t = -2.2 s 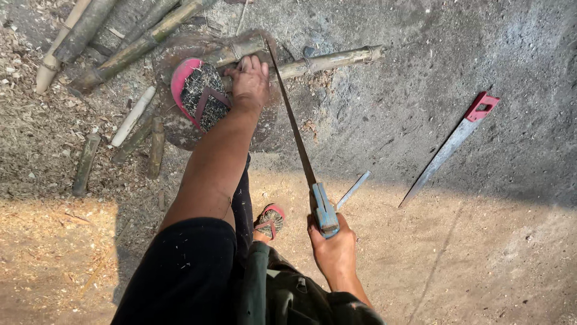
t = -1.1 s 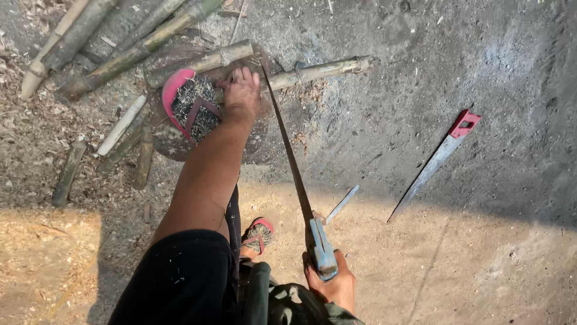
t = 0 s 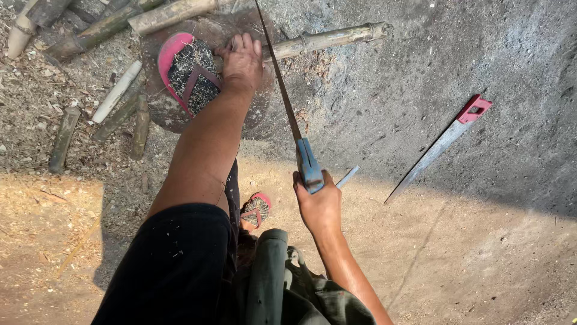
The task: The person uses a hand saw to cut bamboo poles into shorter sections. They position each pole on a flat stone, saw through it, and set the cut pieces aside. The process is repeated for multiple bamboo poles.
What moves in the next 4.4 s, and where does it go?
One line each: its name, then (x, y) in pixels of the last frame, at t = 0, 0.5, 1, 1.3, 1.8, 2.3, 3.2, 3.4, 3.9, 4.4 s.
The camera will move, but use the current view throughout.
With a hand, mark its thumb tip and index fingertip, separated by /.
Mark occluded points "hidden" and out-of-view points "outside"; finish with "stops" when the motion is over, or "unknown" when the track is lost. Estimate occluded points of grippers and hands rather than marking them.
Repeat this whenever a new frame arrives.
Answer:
hand saw with blue handle: (292, 117) (293, 128) (288, 120) (290, 142) (289, 158) (296, 180) (284, 112) (296, 174) (286, 138) (288, 119)
bamboo pole with splintered end: (290, 48) (282, 65) (276, 60) (273, 57) (273, 75) (273, 64) (277, 51) (274, 59) (271, 64) (274, 45)
left hand: (257, 68)/(251, 52) (255, 72)/(251, 61) (253, 71)/(253, 62) (256, 70)/(255, 58) (253, 72)/(255, 60) (256, 68)/(254, 59) (251, 44)/(244, 42) (253, 42)/(243, 41) (254, 47)/(245, 50) (248, 41)/(241, 44)
right hand: (298, 187)/(309, 188) (300, 182)/(311, 187) (292, 183)/(306, 182) (292, 204)/(306, 194) (287, 203)/(301, 198) (295, 225)/(307, 217) (285, 173)/(301, 169) (293, 205)/(305, 196) (287, 183)/(300, 176) (292, 179)/(303, 174)

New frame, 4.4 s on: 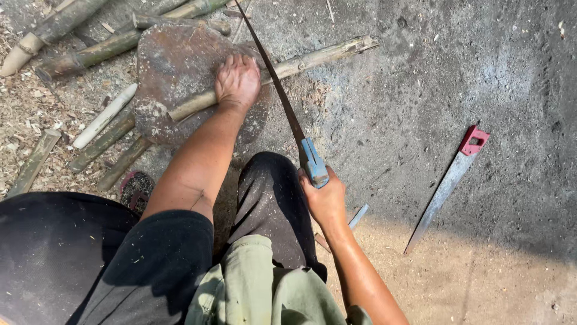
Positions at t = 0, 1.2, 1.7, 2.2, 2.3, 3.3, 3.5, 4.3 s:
hand saw with blue handle: (293, 122) (307, 160) (298, 126) (311, 149) (320, 176) (298, 121) (322, 173) (314, 151)
left hand: (250, 70)/(243, 77) (254, 64)/(241, 69) (254, 65)/(246, 64) (257, 85)/(254, 77) (258, 85)/(253, 76) (267, 90)/(252, 77) (263, 86)/(254, 76) (261, 84)/(254, 72)
right hand: (304, 184)/(315, 182) (317, 201)/(329, 201) (312, 185)/(326, 188) (321, 205)/(332, 207) (327, 219)/(337, 220) (309, 169)/(326, 165) (331, 221)/(342, 221) (322, 202)/(337, 199)

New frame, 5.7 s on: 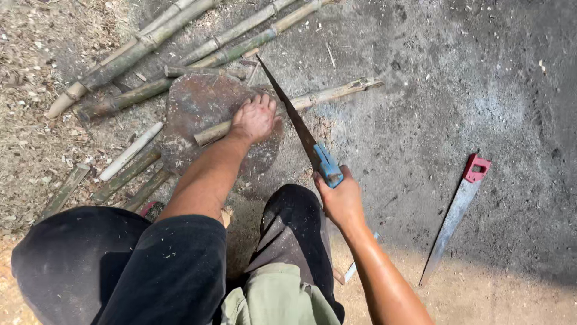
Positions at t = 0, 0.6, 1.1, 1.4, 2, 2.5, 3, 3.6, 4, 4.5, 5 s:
hand saw with blue handle: (305, 135) (312, 171) (310, 181) (300, 132) (315, 193) (320, 196) (320, 199) (300, 140) (313, 182) (313, 178) (309, 176)
bamboo pole with splintered end: (287, 107) (281, 104) (280, 109) (283, 100) (284, 101) (287, 101) (285, 102) (282, 94) (282, 103) stops
left hand: (274, 107)/(264, 98) (269, 86)/(259, 85) (270, 89)/(260, 94) (268, 86)/(258, 93) (269, 82)/(259, 90) (268, 84)/(259, 90) (266, 82)/(254, 83) stops
right hand: (317, 166)/(333, 164) (323, 230)/(334, 226) (319, 234)/(334, 228) (306, 189)/(321, 184) (318, 238)/(336, 235) (322, 245)/(337, 239) (327, 249)/(340, 241) (309, 194)/(322, 188) (318, 228)/(331, 218) (318, 222)/(330, 216) (317, 220)/(327, 213)

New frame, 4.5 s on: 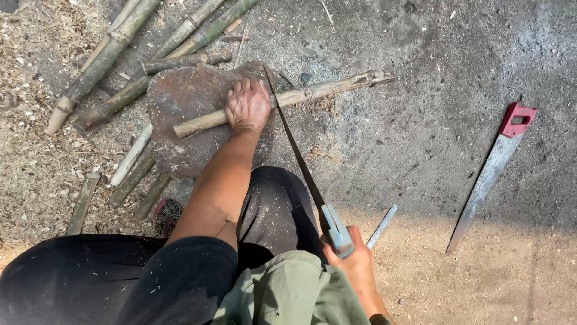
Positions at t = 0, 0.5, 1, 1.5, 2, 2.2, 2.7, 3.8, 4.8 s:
hand saw with blue handle: (312, 186) (308, 184) (302, 178) (304, 165) (304, 173) (288, 138) (298, 142) (296, 134) (306, 188)
bamboo pole with splintered end: (281, 99) (278, 102) (278, 108) (278, 85) (279, 103) (276, 97) (279, 94) (278, 88) (272, 92)
left hand: (259, 82)/(251, 91) (257, 85)/(250, 92) (259, 89)/(250, 94) (257, 75)/(251, 81) (258, 91)/(250, 99) (258, 88)/(250, 95) (259, 86)/(251, 90) (265, 85)/(255, 86) (262, 101)/(251, 93)
right hand: (318, 234)/(332, 226) (317, 232)/(330, 222) (309, 222)/(324, 215) (313, 216)/(324, 211) (312, 225)/(329, 220) (300, 195)/(314, 191) (306, 193)/(323, 188) (302, 181)/(319, 175) (316, 233)/(326, 214)

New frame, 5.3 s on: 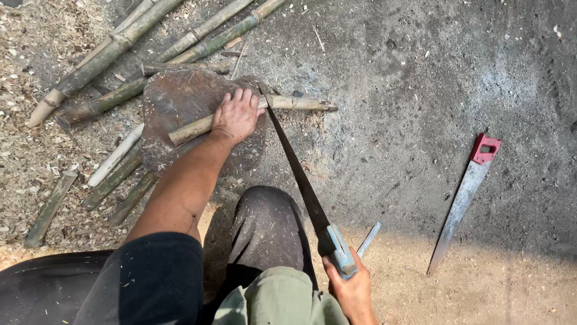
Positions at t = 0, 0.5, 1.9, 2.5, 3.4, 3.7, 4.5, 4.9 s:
hand saw with blue handle: (314, 208) (333, 192) (277, 111) stops
bamboo pole with splintered end: (261, 104) (253, 93) (260, 106) (227, 105) (244, 111) (250, 107) (246, 116) (243, 118)
tan cut bamboo section: hidden hidden outside (75, 220) stops
smooth white wooden stick: (116, 154) (116, 154) (116, 154) (119, 142) (215, 96) (217, 94) (217, 102) (215, 106)
left hand: (257, 109)/(248, 102) (254, 101)/(244, 93) outside (130, 150)/(122, 143) (238, 127)/(228, 87) (241, 125)/(230, 89) (240, 129)/(227, 96) (245, 128)/(232, 93)
right hand: (321, 247)/(328, 234) (347, 247)/(351, 237) (257, 82)/(253, 96) (204, 117)/(211, 89) (300, 99)/(332, 57) (341, 163)/(364, 136) unknown

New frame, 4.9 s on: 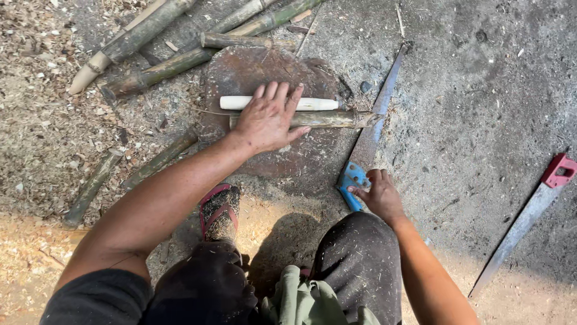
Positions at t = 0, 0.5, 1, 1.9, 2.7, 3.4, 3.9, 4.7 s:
hand saw with blue handle: (368, 140) (382, 133) (394, 126) (389, 128) (493, 1) outside outside (435, 50)
bamboo pole with splintered end: (305, 120) (305, 119) (294, 117) (297, 114) (304, 108) (300, 108) (298, 99) (299, 135)
smooth white wooden stick: (279, 104) (282, 103) (286, 98) (284, 99) (292, 93) (286, 91) (280, 85) (285, 121)
left hand: (305, 131)/(297, 87) (315, 133)/(310, 88) (315, 130)/(312, 86) (324, 125)/(315, 84) (329, 119)/(318, 80) (321, 116)/(307, 81) (324, 115)/(308, 86) (334, 123)/(312, 94)
right hand: (353, 191)/(371, 176) (356, 190)/(376, 183) (399, 182)/(409, 184) (369, 188)/(389, 180) (375, 185)/(392, 182) (409, 219)/(425, 209) (399, 228)/(415, 217) (390, 251)/(406, 247)

